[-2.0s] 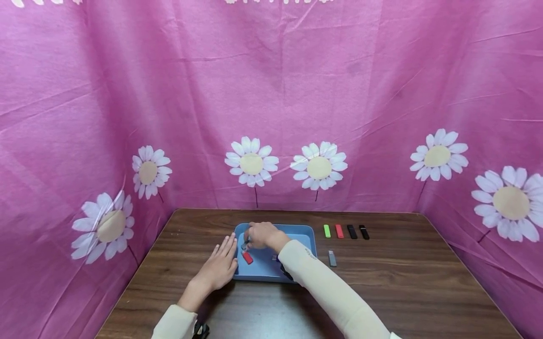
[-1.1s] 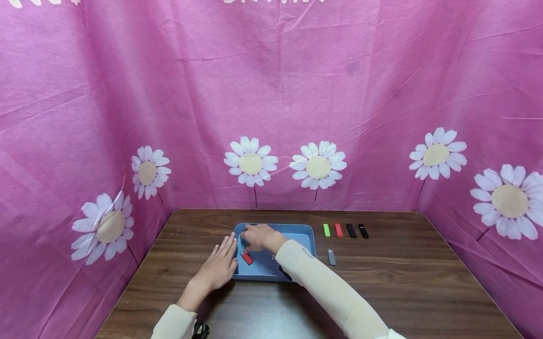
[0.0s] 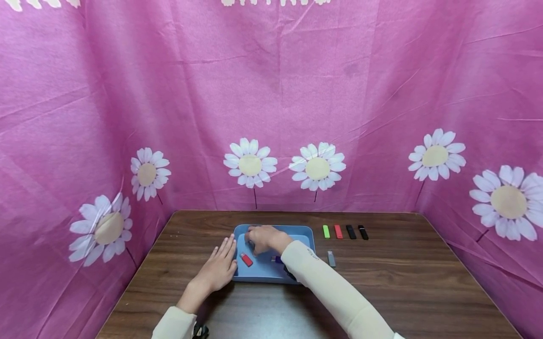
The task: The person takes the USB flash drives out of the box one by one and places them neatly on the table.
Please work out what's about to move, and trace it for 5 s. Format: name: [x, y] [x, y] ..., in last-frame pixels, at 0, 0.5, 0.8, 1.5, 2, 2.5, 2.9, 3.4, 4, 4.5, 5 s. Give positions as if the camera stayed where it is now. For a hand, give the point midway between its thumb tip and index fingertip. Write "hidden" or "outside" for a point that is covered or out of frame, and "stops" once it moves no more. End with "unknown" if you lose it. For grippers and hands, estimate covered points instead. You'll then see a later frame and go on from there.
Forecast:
gray USB flash drive: [251, 245] [254, 244] [255, 244] [267, 245] [279, 245] [290, 244] [298, 243] [308, 245] [325, 247] [337, 249] [344, 253]
right hand: [253, 252] [254, 251] [255, 250] [268, 251] [281, 250] [292, 249] [300, 247] [310, 247] [328, 246] [340, 248] [348, 253]

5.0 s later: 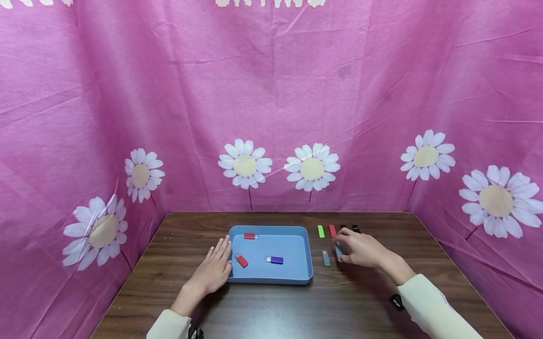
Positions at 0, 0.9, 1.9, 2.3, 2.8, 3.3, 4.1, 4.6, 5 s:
right hand: [342, 252] [342, 261] [343, 260] [341, 255] [328, 250] [307, 246] [279, 246] [273, 255] [273, 259]

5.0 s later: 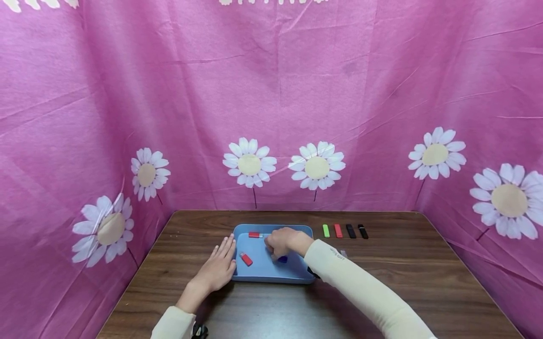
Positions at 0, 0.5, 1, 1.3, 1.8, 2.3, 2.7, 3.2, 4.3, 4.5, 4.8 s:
purple USB flash drive: [282, 258] [276, 255] [272, 250] [272, 250] [272, 249] [274, 247] [280, 243] [291, 242] [327, 244] [333, 245] [341, 247]
right hand: [277, 258] [272, 252] [274, 254] [275, 256] [275, 256] [276, 253] [282, 249] [293, 246] [330, 248] [336, 250] [346, 251]

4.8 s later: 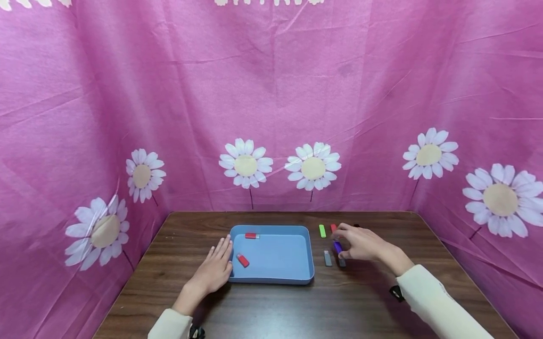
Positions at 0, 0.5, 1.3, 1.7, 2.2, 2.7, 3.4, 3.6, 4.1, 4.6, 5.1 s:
purple USB flash drive: [337, 247] [350, 250] [355, 255] stops
right hand: [342, 250] [354, 254] [360, 260] [360, 262] [359, 261] [356, 256] [326, 249] [317, 248] [297, 245] [282, 249] [270, 247]

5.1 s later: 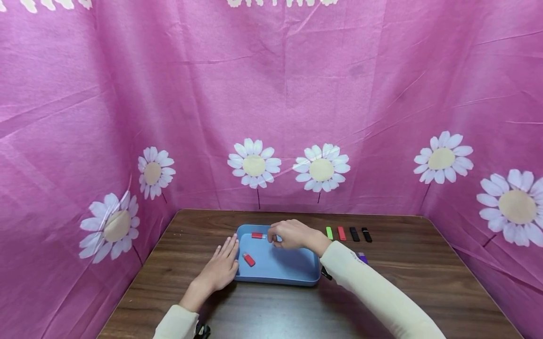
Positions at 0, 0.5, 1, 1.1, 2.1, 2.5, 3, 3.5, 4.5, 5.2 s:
red USB flash drive: [249, 259] [249, 259] [249, 259] [250, 259] [258, 253] [262, 251] [270, 244] [280, 243] [313, 240] [336, 241]
right hand: [277, 247] [263, 251] [254, 261] [251, 264] [259, 260] [264, 257] [272, 250] [282, 248] [316, 243] [340, 244]

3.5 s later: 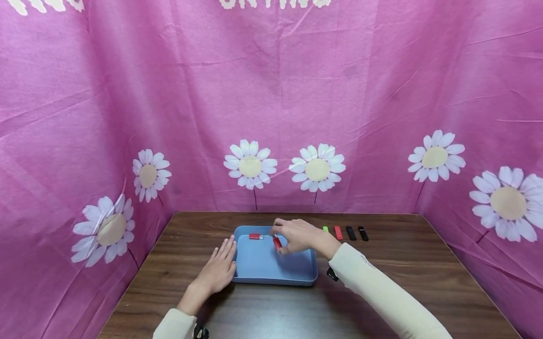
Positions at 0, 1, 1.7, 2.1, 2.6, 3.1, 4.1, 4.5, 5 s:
red USB flash drive: [277, 243] [310, 240] [332, 241] [342, 242] [357, 248] [369, 252] [375, 259] stops
right hand: [279, 248] [313, 243] [337, 244] [346, 246] [361, 251] [373, 255] [379, 265] [379, 264] [371, 255]

